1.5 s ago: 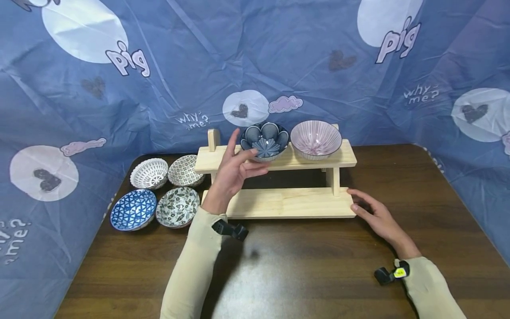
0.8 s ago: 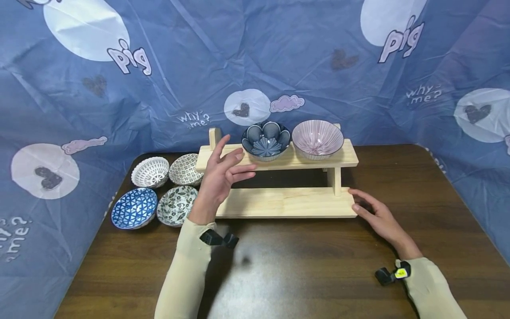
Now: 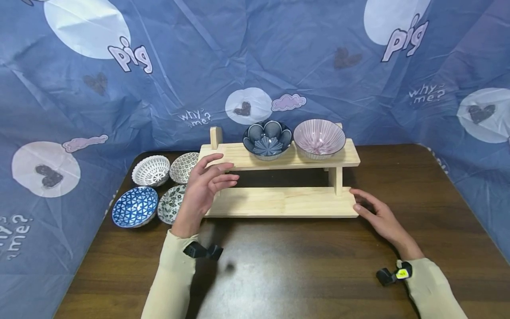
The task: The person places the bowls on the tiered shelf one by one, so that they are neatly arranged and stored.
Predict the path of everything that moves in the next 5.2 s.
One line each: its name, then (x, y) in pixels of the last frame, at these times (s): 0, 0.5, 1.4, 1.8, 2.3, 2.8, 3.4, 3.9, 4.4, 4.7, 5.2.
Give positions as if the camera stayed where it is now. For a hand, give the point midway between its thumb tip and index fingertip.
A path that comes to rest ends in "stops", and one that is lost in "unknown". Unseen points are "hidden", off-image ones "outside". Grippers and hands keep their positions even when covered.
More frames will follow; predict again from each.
left hand: (222, 161) (211, 173) (171, 191) (149, 197) (118, 212) (102, 219) (119, 212) (117, 208) (124, 205) stops

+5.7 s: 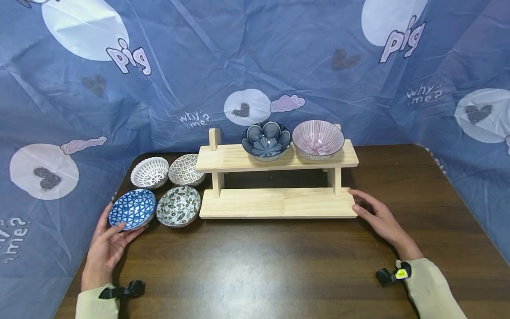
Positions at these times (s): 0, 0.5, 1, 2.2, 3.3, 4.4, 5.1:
blue and white geometric bowl: (131, 210) (127, 212) (125, 209) (131, 195) (158, 177) (185, 162) (201, 157)
left hand: (123, 208) (118, 212) (115, 212) (119, 195) (145, 176) (171, 160) (186, 155)

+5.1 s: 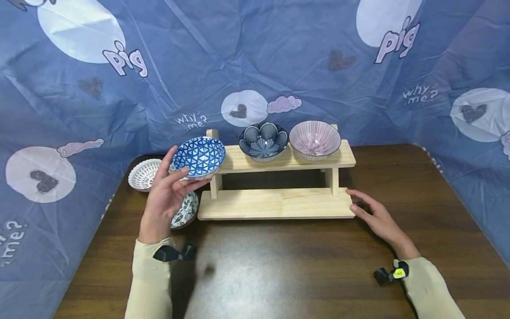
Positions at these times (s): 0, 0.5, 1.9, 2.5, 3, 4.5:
blue and white geometric bowl: (198, 159) (205, 154) (206, 148) stops
left hand: (183, 157) (190, 153) (191, 148) (180, 151) (168, 160) (144, 202)

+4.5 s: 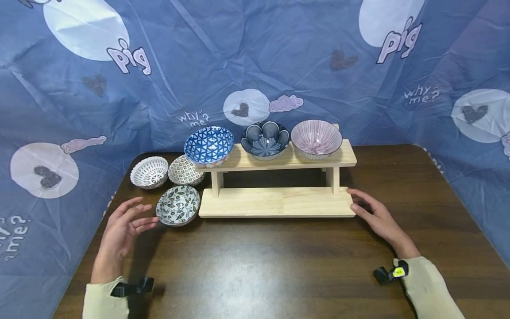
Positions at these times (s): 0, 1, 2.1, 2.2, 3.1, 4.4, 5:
green leaf-patterned bowl: (178, 206) (178, 206) (178, 203) (178, 203) (175, 204) (167, 202) (182, 204)
left hand: (146, 199) (161, 200) (166, 200) (166, 200) (161, 202) (153, 198) (166, 201)

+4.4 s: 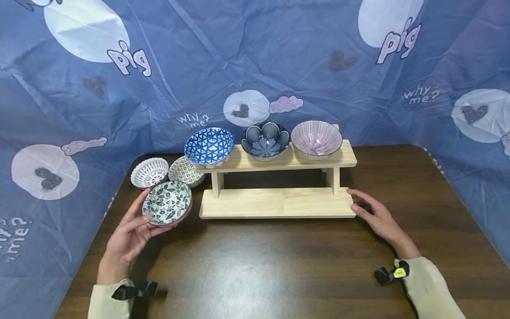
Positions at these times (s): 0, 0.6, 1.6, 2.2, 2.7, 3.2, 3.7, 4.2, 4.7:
green leaf-patterned bowl: (167, 204) (181, 206) (203, 205) (221, 201) (238, 199) (252, 196) (267, 196) (284, 197) (298, 198)
left hand: (153, 199) (166, 202) (188, 199) (204, 195) (220, 193) (232, 189) (247, 189) (263, 190) (275, 191)

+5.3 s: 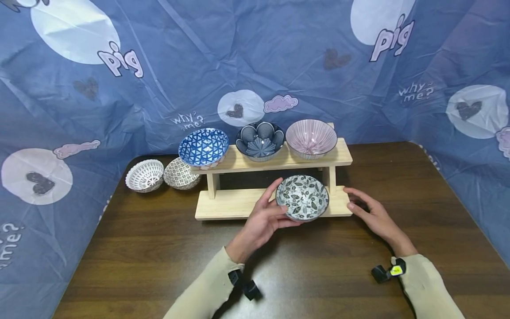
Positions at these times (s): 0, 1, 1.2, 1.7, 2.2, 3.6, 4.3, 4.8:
left hand: (280, 191) (283, 190) (283, 190) (281, 189) (276, 188) (237, 203) (199, 206) (171, 206)

